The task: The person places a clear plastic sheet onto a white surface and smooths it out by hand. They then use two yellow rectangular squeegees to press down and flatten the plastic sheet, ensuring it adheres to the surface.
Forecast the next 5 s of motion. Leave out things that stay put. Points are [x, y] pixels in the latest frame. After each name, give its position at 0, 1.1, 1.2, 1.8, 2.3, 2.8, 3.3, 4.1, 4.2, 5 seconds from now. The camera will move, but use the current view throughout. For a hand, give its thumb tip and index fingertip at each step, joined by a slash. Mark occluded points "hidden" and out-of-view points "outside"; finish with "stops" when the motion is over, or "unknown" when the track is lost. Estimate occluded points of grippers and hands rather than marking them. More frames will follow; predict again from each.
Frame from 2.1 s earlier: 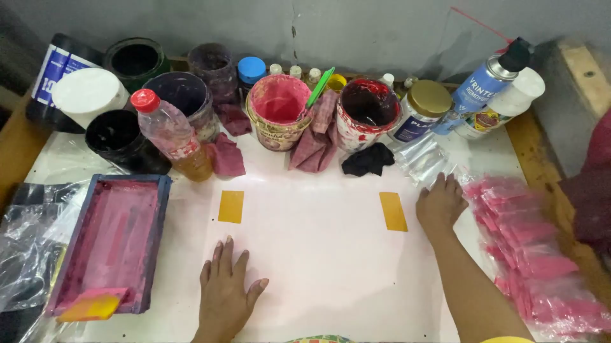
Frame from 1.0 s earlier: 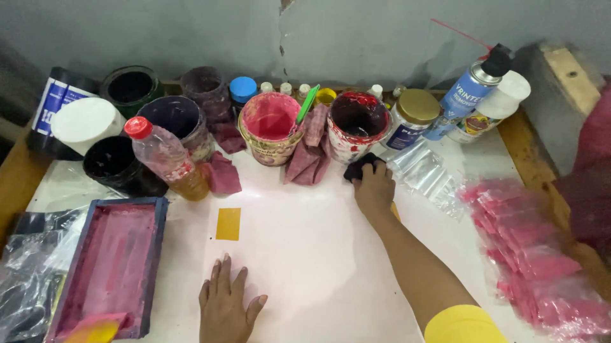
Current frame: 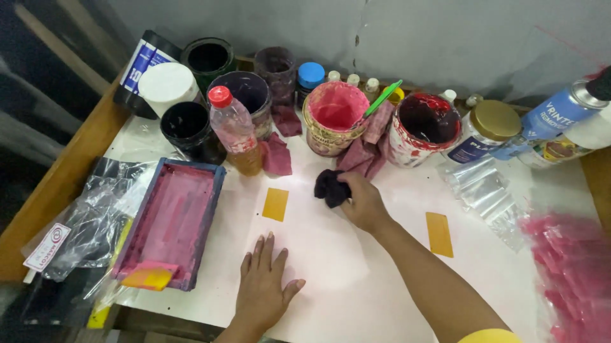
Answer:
black cloth rag: [331, 188] [311, 162] stops
clear plastic sheet: hidden hidden hidden [478, 191] [489, 178] [470, 205] [364, 290] [379, 286] [371, 281] [357, 275]
left hand: [301, 279]/[284, 250] [299, 281]/[284, 252] [299, 280]/[284, 251] [297, 280]/[282, 252] [297, 279]/[282, 252] [334, 268]/[342, 253] [308, 237]/[337, 253] [310, 256]/[311, 258] [308, 258]/[308, 258] [290, 264]/[290, 261]
right hand: [340, 198]/[340, 179] [479, 215]/[493, 203] [482, 217]/[485, 219] [476, 211]/[481, 213] [529, 173]/[525, 179] [501, 225]/[497, 227] [415, 299]/[418, 299] [457, 307]/[460, 291] [443, 304]/[447, 283] [433, 303]/[445, 279]

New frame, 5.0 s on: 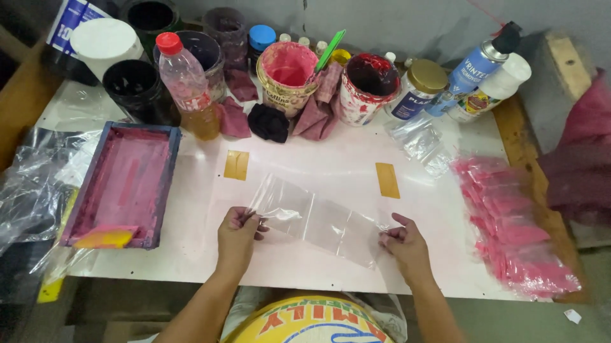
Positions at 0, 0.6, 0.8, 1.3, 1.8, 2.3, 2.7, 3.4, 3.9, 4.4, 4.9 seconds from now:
clear plastic sheet: [318, 221] [320, 223] [320, 225] [315, 208] [314, 186] stops
left hand: [255, 217]/[254, 214] [267, 193]/[259, 203] [254, 196]/[258, 204] [250, 192]/[250, 202] [248, 180]/[246, 180] [251, 185]/[243, 181] [249, 187]/[244, 183] [245, 189]/[255, 183] [248, 187]/[251, 182] stops
right hand: [384, 237]/[393, 217] [379, 227]/[391, 209] [381, 235]/[379, 225] [377, 234]/[378, 220] [379, 198]/[379, 188] [379, 200]/[385, 191] [378, 209]/[380, 199] [379, 203]/[381, 194] stops

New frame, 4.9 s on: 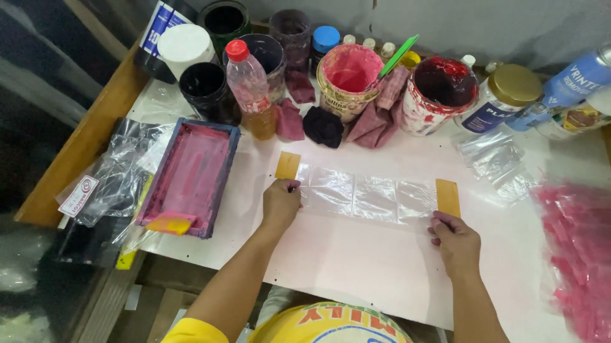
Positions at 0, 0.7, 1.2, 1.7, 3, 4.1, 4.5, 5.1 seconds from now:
left hand: [296, 192]/[297, 187] [297, 193]/[299, 188] [297, 193]/[299, 188] [295, 192]/[297, 187] [299, 180]/[292, 183] [384, 182]/[383, 186] [307, 162]/[310, 165] [270, 122]/[275, 129]
right hand: [435, 222]/[436, 215] [434, 223]/[436, 215] [434, 221]/[434, 215] [434, 220]/[434, 214] [437, 222]/[438, 214] [431, 219]/[437, 213] [445, 213]/[444, 213] [384, 220]/[391, 208]

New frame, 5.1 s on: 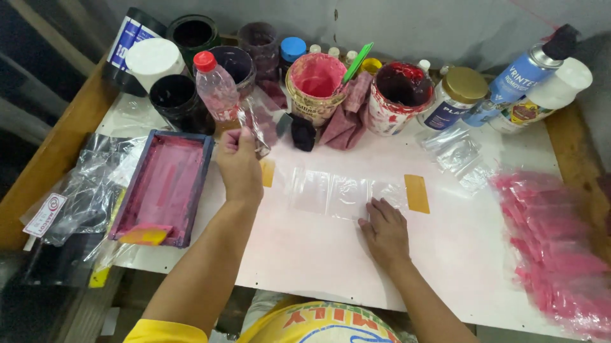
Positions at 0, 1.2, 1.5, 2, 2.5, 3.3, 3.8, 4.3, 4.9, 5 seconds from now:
clear plastic sheet: [263, 122] [359, 168] [384, 152] [340, 147] [326, 161] [435, 129] [453, 143] [439, 148] stops
left hand: [244, 130]/[249, 137] [331, 216]/[313, 192] [337, 219]/[318, 189] [350, 217]/[333, 191] [336, 211]/[313, 185] [336, 210]/[312, 186] [334, 209]/[313, 186] [331, 214]/[308, 183] [323, 208]/[303, 183] [315, 209]/[294, 184]
right hand: [362, 219]/[368, 207] [380, 198]/[387, 167] [402, 177]/[403, 148] [341, 181]/[340, 149] [344, 186]/[347, 160] [478, 150]/[490, 131] [483, 141]/[489, 126] [477, 148]/[493, 137] [392, 227]/[399, 210] [395, 227]/[402, 211]

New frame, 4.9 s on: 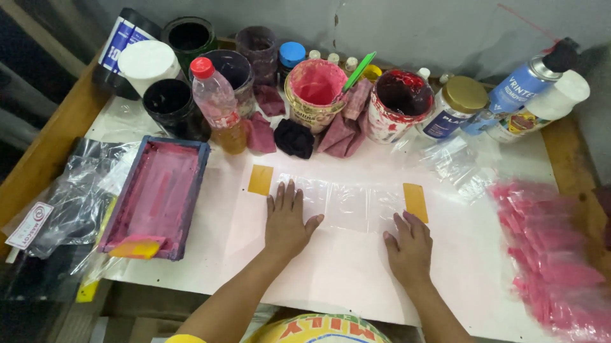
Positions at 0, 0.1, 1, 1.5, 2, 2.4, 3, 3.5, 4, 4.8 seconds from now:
left hand: [320, 216]/[299, 190] [312, 218]/[290, 191] [275, 204]/[267, 203] [280, 204]/[274, 200] [277, 204]/[270, 206] [282, 204]/[268, 205] [284, 199]/[281, 206] [279, 202]/[278, 200] [285, 212]/[276, 211] [286, 203]/[272, 203]
right hand: [389, 235]/[396, 218] [392, 235]/[399, 219] [400, 235]/[406, 230] [400, 232]/[403, 231] [394, 232]/[404, 235] [399, 231]/[409, 233] [396, 231]/[405, 232] [400, 231]/[406, 232] [399, 231]/[404, 233] [402, 228]/[401, 231]

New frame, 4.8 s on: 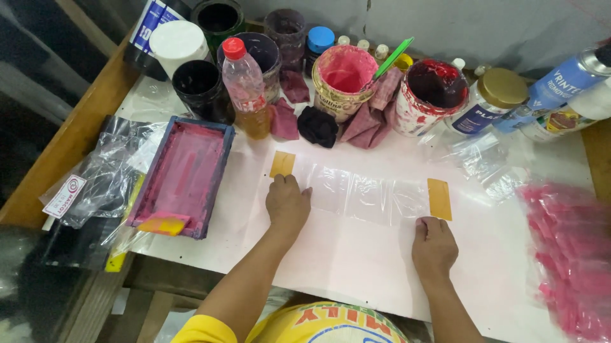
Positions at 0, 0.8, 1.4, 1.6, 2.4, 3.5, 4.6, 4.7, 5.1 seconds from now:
left hand: [306, 188]/[292, 188] [299, 186]/[294, 189] [293, 186]/[293, 188] [292, 188]/[291, 186] [292, 189]/[287, 185] [297, 182]/[293, 173] [291, 185]/[294, 178] stops
right hand: [423, 222]/[422, 224] [431, 223]/[436, 211] [429, 218]/[431, 210] [429, 218]/[431, 211] [429, 221]/[434, 215] [427, 217]/[426, 209] [428, 218]/[430, 207] stops

